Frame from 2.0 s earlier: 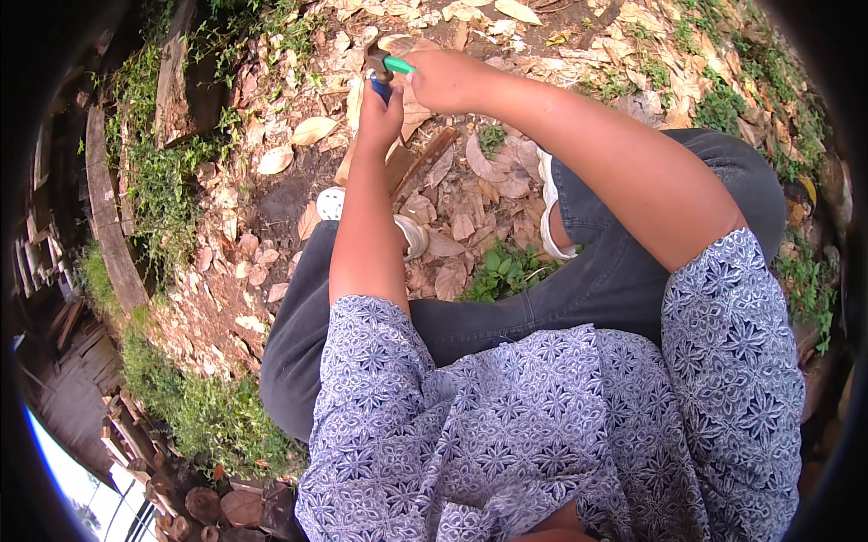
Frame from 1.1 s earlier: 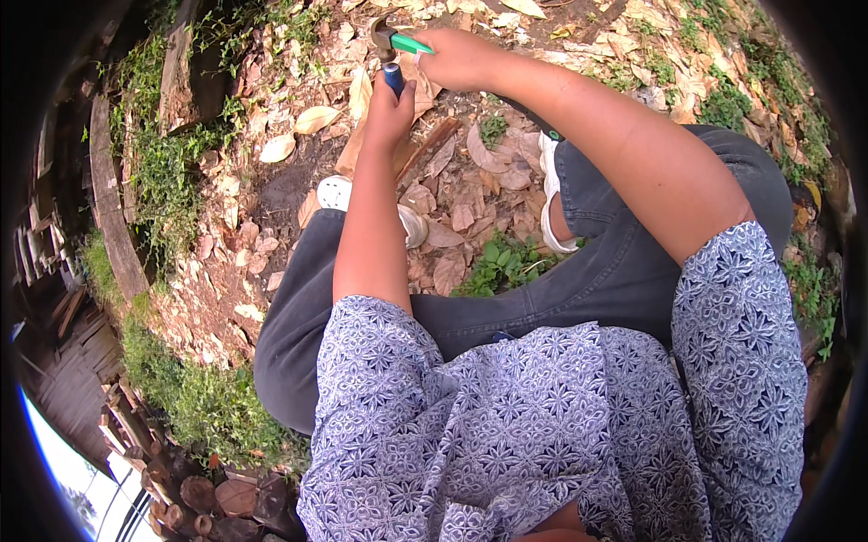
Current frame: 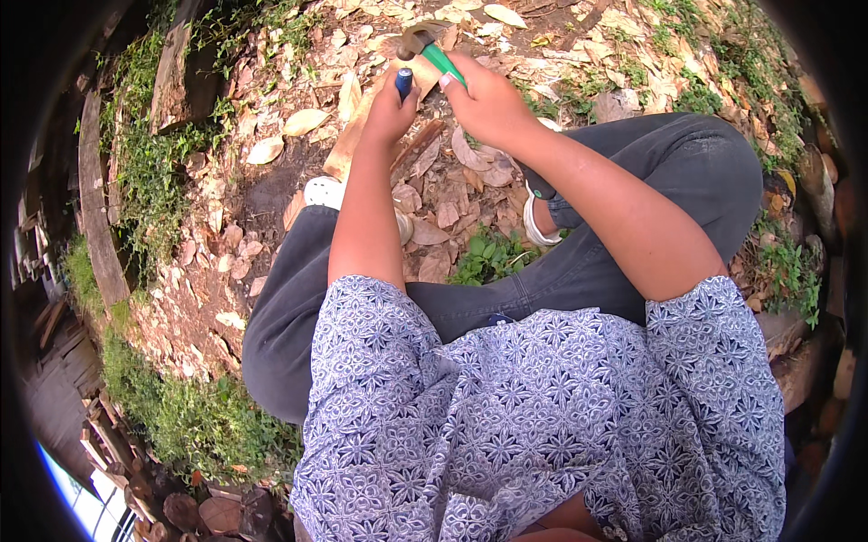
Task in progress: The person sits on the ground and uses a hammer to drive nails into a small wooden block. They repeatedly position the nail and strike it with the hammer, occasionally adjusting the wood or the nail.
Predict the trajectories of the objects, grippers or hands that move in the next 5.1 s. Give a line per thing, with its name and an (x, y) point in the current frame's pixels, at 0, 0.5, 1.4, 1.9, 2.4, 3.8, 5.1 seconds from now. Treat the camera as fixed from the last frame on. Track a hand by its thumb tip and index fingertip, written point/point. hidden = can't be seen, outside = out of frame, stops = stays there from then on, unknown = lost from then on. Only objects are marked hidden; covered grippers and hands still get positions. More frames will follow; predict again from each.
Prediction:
green and black claw hammer: (445, 65) (456, 80) (435, 52) (437, 61) (428, 70) (411, 68) (474, 56)
blue-handled chisel: (403, 84) (409, 85) (388, 81) (379, 82) (366, 89) (386, 86) (460, 85)
left hand: (423, 86)/(415, 76) (424, 90)/(416, 82) (409, 84)/(397, 79) (397, 82)/(382, 80) (385, 85)/(372, 87) (403, 91)/(393, 79) (405, 73)/(395, 75)
right hand: (448, 83)/(443, 64) (452, 93)/(448, 74) (428, 68)/(428, 48) (434, 75)/(426, 61) (424, 83)/(423, 74) (416, 84)/(406, 67) (438, 77)/(458, 74)

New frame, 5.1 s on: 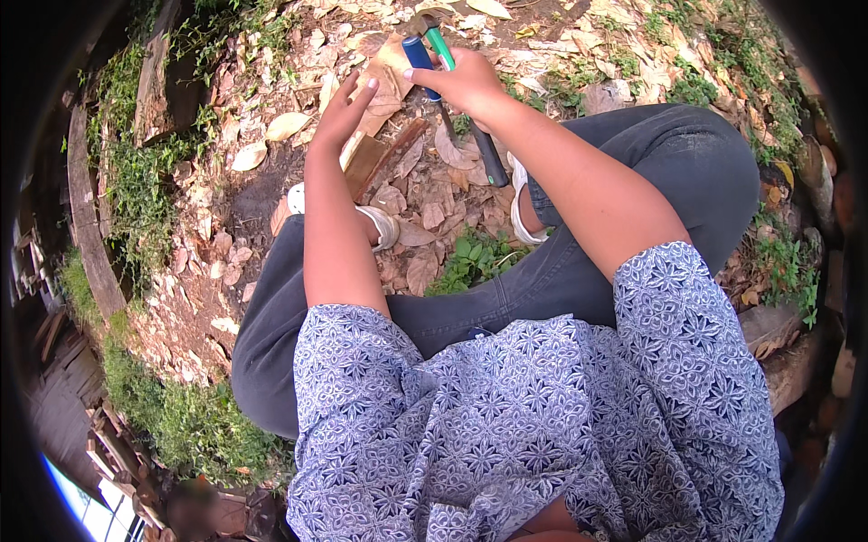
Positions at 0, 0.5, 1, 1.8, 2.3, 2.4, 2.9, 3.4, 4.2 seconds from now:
green and black claw hammer: (443, 53) (439, 52) (434, 55) (423, 66) (423, 67) (421, 69) (418, 77) (439, 81) (428, 81)
blue-handled chisel: (430, 85) (414, 86) (415, 83) (410, 79) (376, 98) (365, 102) (325, 103) (329, 86) (342, 91)
small wooden frame block: (364, 163) (357, 143) (341, 141) (315, 155) stops
left hand: (374, 76)/(365, 77) (342, 123)/(337, 135) (369, 164)/(352, 151) (427, 103)/(423, 94) (401, 96)/(399, 88) (390, 98)/(388, 92) (347, 93)/(340, 88) (344, 76)/(336, 74) (361, 90)/(352, 90)
right hand: (405, 80)/(428, 73) (399, 75)/(423, 73) (399, 82)/(421, 79) (404, 95)/(411, 87) (397, 94)/(411, 77) (395, 94)/(409, 77) (402, 96)/(407, 91) (420, 101)/(426, 94) (408, 100)/(425, 104)

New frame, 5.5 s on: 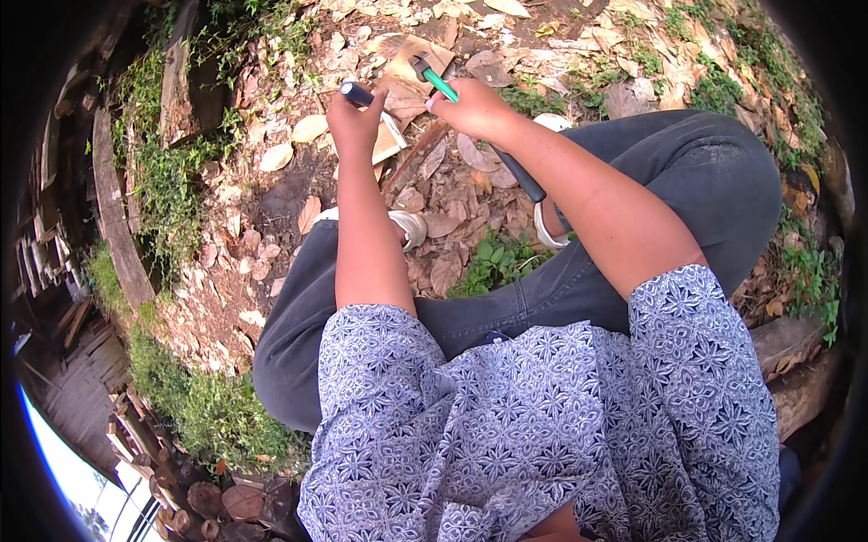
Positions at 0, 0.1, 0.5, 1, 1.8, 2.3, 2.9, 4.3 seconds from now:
green and black claw hammer: (443, 88) (446, 88) (445, 89) (445, 89) (445, 79) (485, 73) (473, 79) (450, 89)
blue-handled chisel: (359, 95) (362, 93) (365, 95) (365, 96) (397, 93) (470, 112) (460, 116) (451, 104)
small wooden frame block: (385, 140) (385, 140) (385, 140) (385, 140) (385, 140) (385, 140) (369, 145) (367, 105)
left hand: (384, 94)/(365, 95) (389, 93)/(371, 94) (392, 92)/(373, 94) (387, 94)/(371, 94) (416, 83)/(399, 87) (487, 125)/(481, 110) (409, 169)/(402, 156) (378, 108)/(348, 113)
right hand: (432, 105)/(443, 111) (432, 103)/(445, 109) (429, 106)/(443, 112) (429, 107)/(443, 112) (419, 94)/(443, 104) (460, 93)/(477, 84) (453, 106)/(465, 94) (453, 114)/(457, 104)

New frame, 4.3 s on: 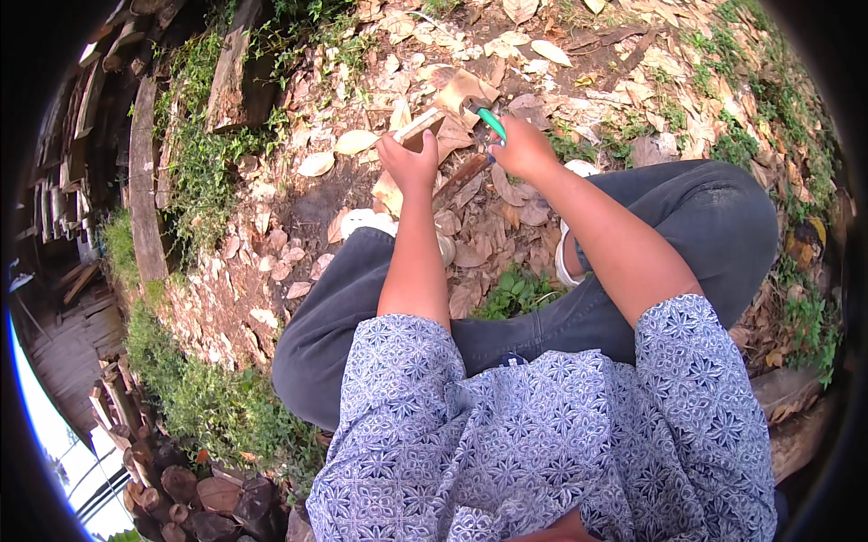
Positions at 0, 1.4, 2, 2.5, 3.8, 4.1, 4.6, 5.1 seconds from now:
green and black claw hammer: (494, 126) (490, 111) (490, 105) (490, 105) (422, 113) stops
blue-handled chisel: (494, 140) (482, 143) (478, 136) (478, 133) (416, 129) stops
small wooden frame block: (418, 129) (389, 195) (405, 187) (406, 177) (412, 178) stops
left hand: (425, 133)/(396, 134) (415, 221)/(379, 168) (428, 208)/(406, 170) (416, 180)/(412, 163) (403, 173)/(398, 167) (402, 172)/(396, 165) (404, 173)/(399, 159) (404, 175)/(404, 157)
right hand: (494, 149)/(498, 141) (479, 132)/(483, 124) (474, 120)/(480, 110) (472, 122)/(479, 110) (413, 132)/(417, 119) stops

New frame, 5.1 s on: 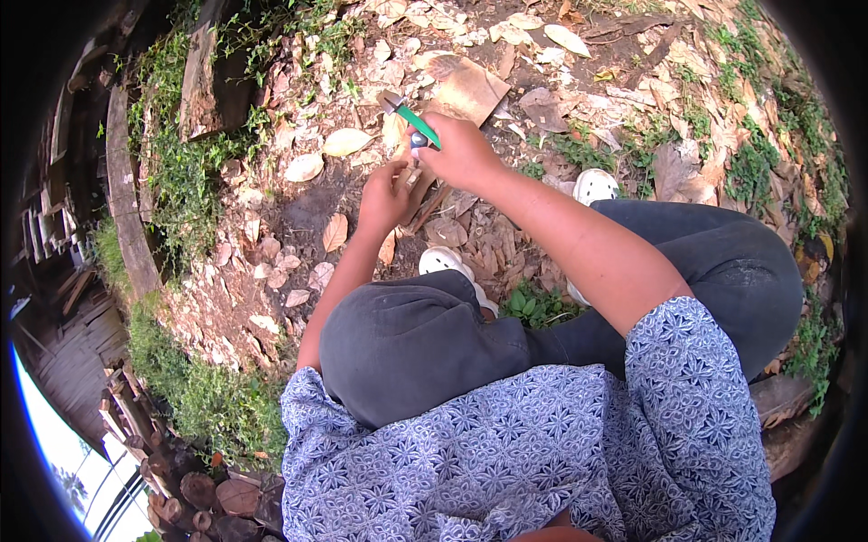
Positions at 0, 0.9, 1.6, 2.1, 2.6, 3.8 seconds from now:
green and black claw hammer: (422, 129) (416, 128) (395, 127) (406, 121) (405, 122) (449, 144)
blue-handled chisel: (418, 142) (415, 145) (395, 143) (402, 137) (403, 136) (419, 136)
small wooden frame block: (414, 192) (408, 189) (418, 209) stops
left hand: (403, 184)/(402, 162) (411, 197)/(395, 164) (410, 165)/(396, 134) (412, 150)/(411, 135) (414, 146)/(409, 135) (428, 146)/(420, 128)
right hand: (418, 151)/(417, 135) (414, 151)/(418, 138) (402, 152)/(401, 138) (404, 146)/(408, 134) (399, 147)/(406, 135) (446, 149)/(456, 142)

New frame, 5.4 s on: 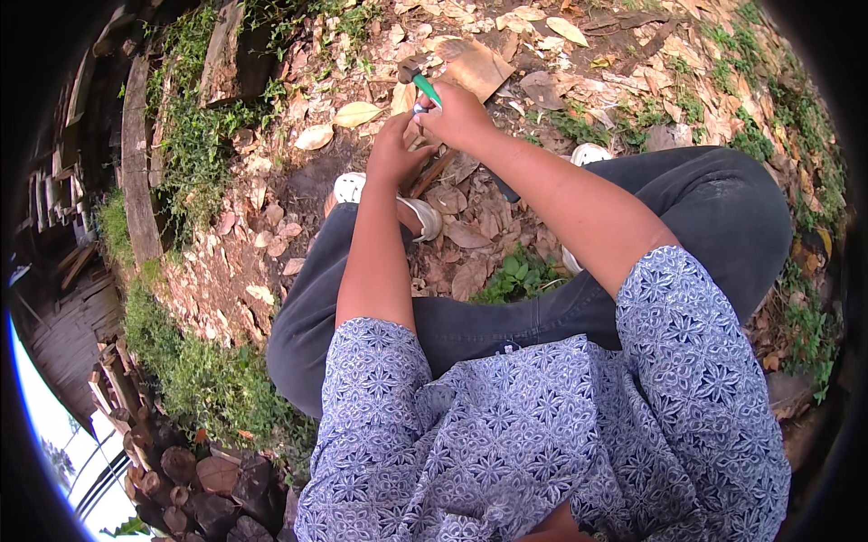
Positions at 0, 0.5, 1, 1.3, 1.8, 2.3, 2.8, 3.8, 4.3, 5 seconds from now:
green and black claw hammer: (429, 92) (449, 97) (482, 84) (487, 70) (483, 81) (466, 81) (441, 89) (432, 87) (424, 89) (423, 84)
blue-handled chisel: (419, 112) (441, 126) (460, 123) (454, 108) (463, 112) (453, 119) (441, 111) (434, 111) (427, 111) (425, 108)
small wooden frame block: (416, 150) (398, 148) (397, 134) (411, 155) stops
left hand: (427, 145)/(410, 113) (387, 157)/(375, 147) (389, 142)/(380, 133) (404, 159)/(405, 141) (405, 161)/(406, 143) (406, 161)/(403, 146) (412, 164)/(404, 145) stops
right hand: (416, 119)/(426, 106) (441, 126)/(452, 110) (460, 112)/(478, 97) (458, 91)/(479, 83) (464, 107)/(476, 93) (452, 108)/(465, 93) (435, 113)/(444, 98) (425, 112)/(436, 96) (418, 116)/(428, 99) (419, 113)/(427, 98)

